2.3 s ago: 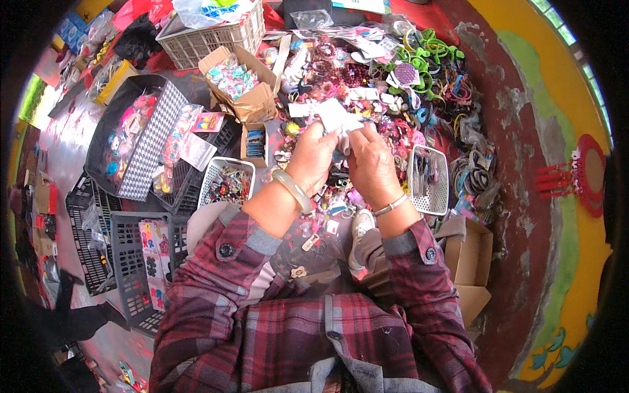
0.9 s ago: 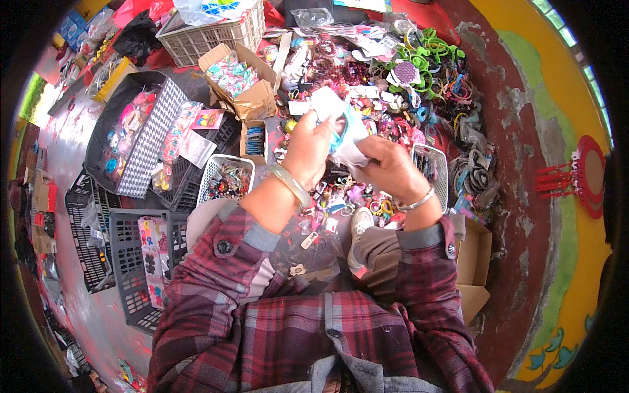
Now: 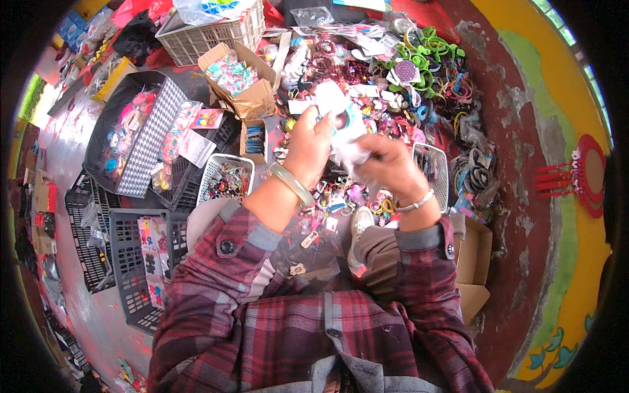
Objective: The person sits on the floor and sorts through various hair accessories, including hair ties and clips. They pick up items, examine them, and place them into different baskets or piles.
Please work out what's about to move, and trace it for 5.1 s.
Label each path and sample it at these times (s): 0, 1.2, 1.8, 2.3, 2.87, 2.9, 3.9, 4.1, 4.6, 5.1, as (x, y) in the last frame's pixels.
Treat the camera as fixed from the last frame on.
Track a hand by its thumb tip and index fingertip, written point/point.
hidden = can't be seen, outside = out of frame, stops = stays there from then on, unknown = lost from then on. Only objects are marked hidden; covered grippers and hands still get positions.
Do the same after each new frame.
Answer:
blue frilly hair tie with card tag: (343, 118) (341, 116) (346, 135) (350, 132) (358, 116) (361, 116) (348, 117) (346, 121) (341, 119) (338, 113)
white wipe: (350, 149) (350, 131) (364, 128) (374, 136) (368, 158) (371, 158) (344, 139) (348, 138) stops
left hand: (333, 115)/(339, 110) (336, 118)/(344, 111) (342, 121)/(350, 115) (340, 119)/(350, 112) (334, 111)/(341, 109) (332, 112)/(339, 113) (335, 116)/(346, 109) (334, 116)/(344, 112) (338, 121)/(349, 114) (321, 107)/(331, 101)
right hand: (361, 154)/(356, 144) (351, 149)/(347, 139) (372, 135)/(368, 128) (381, 134)/(382, 125) (372, 134)/(372, 131) (375, 134)/(376, 129) (353, 146)/(346, 136) (363, 143)/(355, 134) (360, 144)/(354, 132) (357, 141)/(357, 128)

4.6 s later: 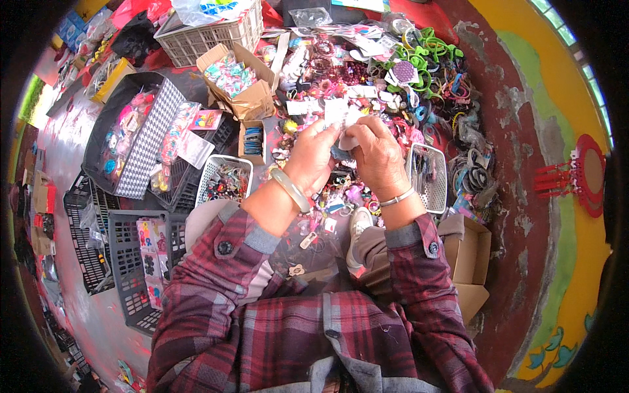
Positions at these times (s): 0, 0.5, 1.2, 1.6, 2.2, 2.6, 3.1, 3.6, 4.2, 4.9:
blue frilly hair tie with card tag: (339, 120) (336, 114) (331, 116) (332, 114) (329, 119) (340, 132) (340, 124) (338, 127) (343, 134) (342, 133)
white wipe: (349, 138) (350, 142) (403, 132) (346, 129) (339, 135) (358, 136) (361, 139) (369, 141) (370, 140) (387, 131)
left hand: (336, 122)/(347, 115) (319, 109)/(329, 103) (315, 104)/(327, 97) (323, 113)/(335, 106) (324, 114)/(334, 115) (333, 114)/(342, 112) (339, 122)/(345, 115) (325, 117)/(333, 113) (334, 122)/(343, 118) (334, 124)/(343, 120)
right hand: (358, 145)/(352, 133) (354, 142)/(355, 129) (406, 130)/(408, 117) (339, 153)/(333, 138) (342, 156)/(339, 142) (364, 146)/(362, 136) (369, 138)/(369, 124) (381, 142)/(377, 134) (384, 144)/(374, 131) (396, 140)/(389, 124)

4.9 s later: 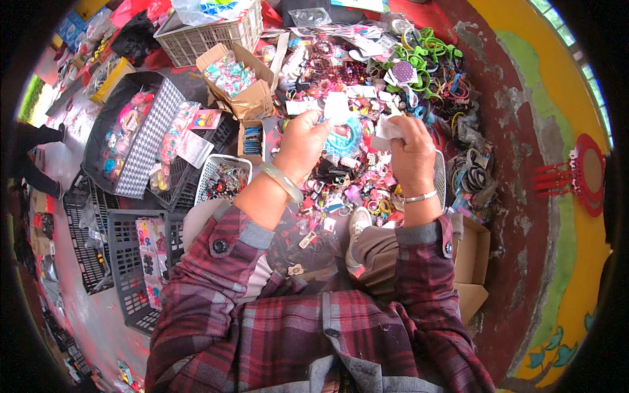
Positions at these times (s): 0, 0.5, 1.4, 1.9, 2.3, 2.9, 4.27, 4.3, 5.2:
blue frilly hair tie with card tag: (342, 133) (338, 128) (339, 116) (343, 130) (342, 115) (346, 115) (338, 124) (337, 123) (318, 127)
white wipe: (387, 131) (374, 143) (363, 137) (372, 130) (345, 138) (353, 128) (369, 129) (375, 125) (500, 287)
left hand: (334, 123)/(343, 119) (327, 115)/(335, 114) (345, 122)/(348, 114) (333, 111)/(349, 110) (328, 115)/(344, 113) (337, 113)/(350, 109) (325, 112)/(335, 106) (324, 110)/(334, 105) (307, 111)/(316, 108)
right hand: (396, 139)/(389, 123) (389, 145)/(379, 134) (369, 138)/(368, 127) (376, 131)/(379, 115) (352, 147)/(343, 136) (364, 135)/(359, 122) (372, 138)/(364, 129) (381, 135)/(375, 125) (498, 275)/(487, 278)

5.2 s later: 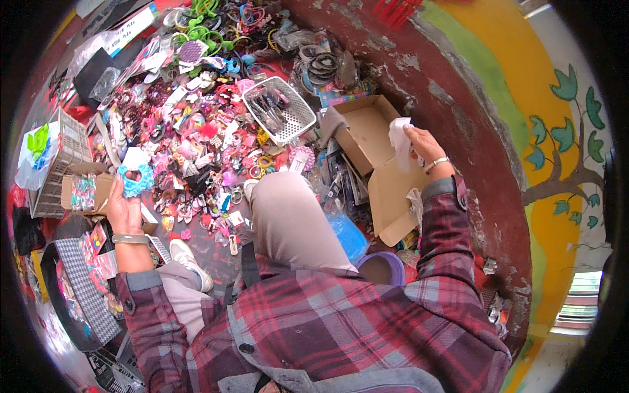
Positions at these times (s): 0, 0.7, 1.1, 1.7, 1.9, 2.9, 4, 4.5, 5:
blue frilly hair tie with card tag: (136, 177) (152, 205) (163, 201) (114, 220) (108, 227) (148, 217) (151, 225) stops
white wipe: (401, 140) (379, 166) stops
left hand: (119, 177)/(124, 167) (137, 203)/(140, 195) (143, 200)/(148, 190) (101, 240)/(95, 219) (104, 256)/(95, 236) (127, 267)/(127, 264) (127, 266)/(129, 263) (127, 262)/(133, 260) (126, 265)/(129, 263)
right hand: (405, 125)/(400, 136) (389, 166)/(386, 171) (408, 159)/(403, 164) (120, 210)/(120, 206) (110, 212)/(110, 212) (142, 205)/(147, 208) (144, 213)/(148, 214) stops

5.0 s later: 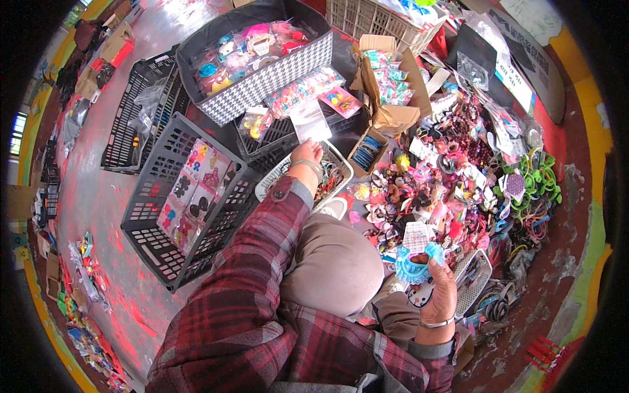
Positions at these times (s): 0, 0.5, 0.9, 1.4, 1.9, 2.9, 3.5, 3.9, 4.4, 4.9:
blue frilly hair tie with card tag: (418, 261) (418, 262) (428, 261) (427, 281) (480, 302) (485, 261) (487, 261) (485, 260) (482, 264) (479, 266)
small clear plastic bag: (311, 123) (317, 141) (315, 141) (447, 246) (479, 286) (467, 267) stops
left hand: (309, 137)/(312, 141) (322, 153)/(324, 154) (316, 166)/(320, 161) (388, 271)/(363, 251) (443, 279)/(423, 261) (471, 257)/(470, 250) (469, 259)/(469, 251) (470, 257)/(474, 252) (466, 263)/(471, 259) (472, 252)/(469, 249)
right hand: (433, 260)/(427, 252) (432, 261)/(427, 254) (437, 262)/(445, 245) (470, 267)/(438, 263) (497, 300)/(486, 296) (478, 276)/(479, 268) (476, 273)/(478, 270) (479, 267)/(480, 261) (481, 270)/(479, 264) (479, 271)/(474, 266)

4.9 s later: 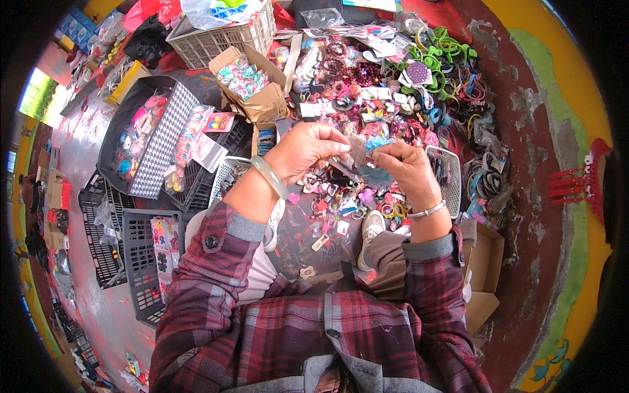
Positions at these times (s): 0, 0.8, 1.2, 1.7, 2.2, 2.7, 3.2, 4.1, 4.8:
blue frilly hair tie with card tag: (375, 153) (384, 137) (378, 143) (371, 147) (379, 142) (384, 132) (394, 124) (378, 158) (367, 146)
small clear plastic bag: (354, 166) (358, 170) (354, 179) (346, 187) (355, 185) (358, 179) (368, 179) (367, 174) (348, 166)
left hand: (345, 147)/(346, 147) (338, 158)/(347, 158) (347, 166)/(352, 177) (354, 162)/(356, 166) (359, 166)/(364, 169) (362, 156)/(371, 160) (377, 153)/(371, 132) (360, 155)/(358, 148) (346, 149)/(345, 152)
right hand: (377, 157)/(373, 157) (381, 155)/(381, 149) (375, 160)/(372, 151) (369, 165)/(365, 155) (371, 156)/(370, 145) (370, 146)/(372, 135) (379, 143)/(380, 132) (379, 157)/(375, 158) (362, 165)/(363, 159)

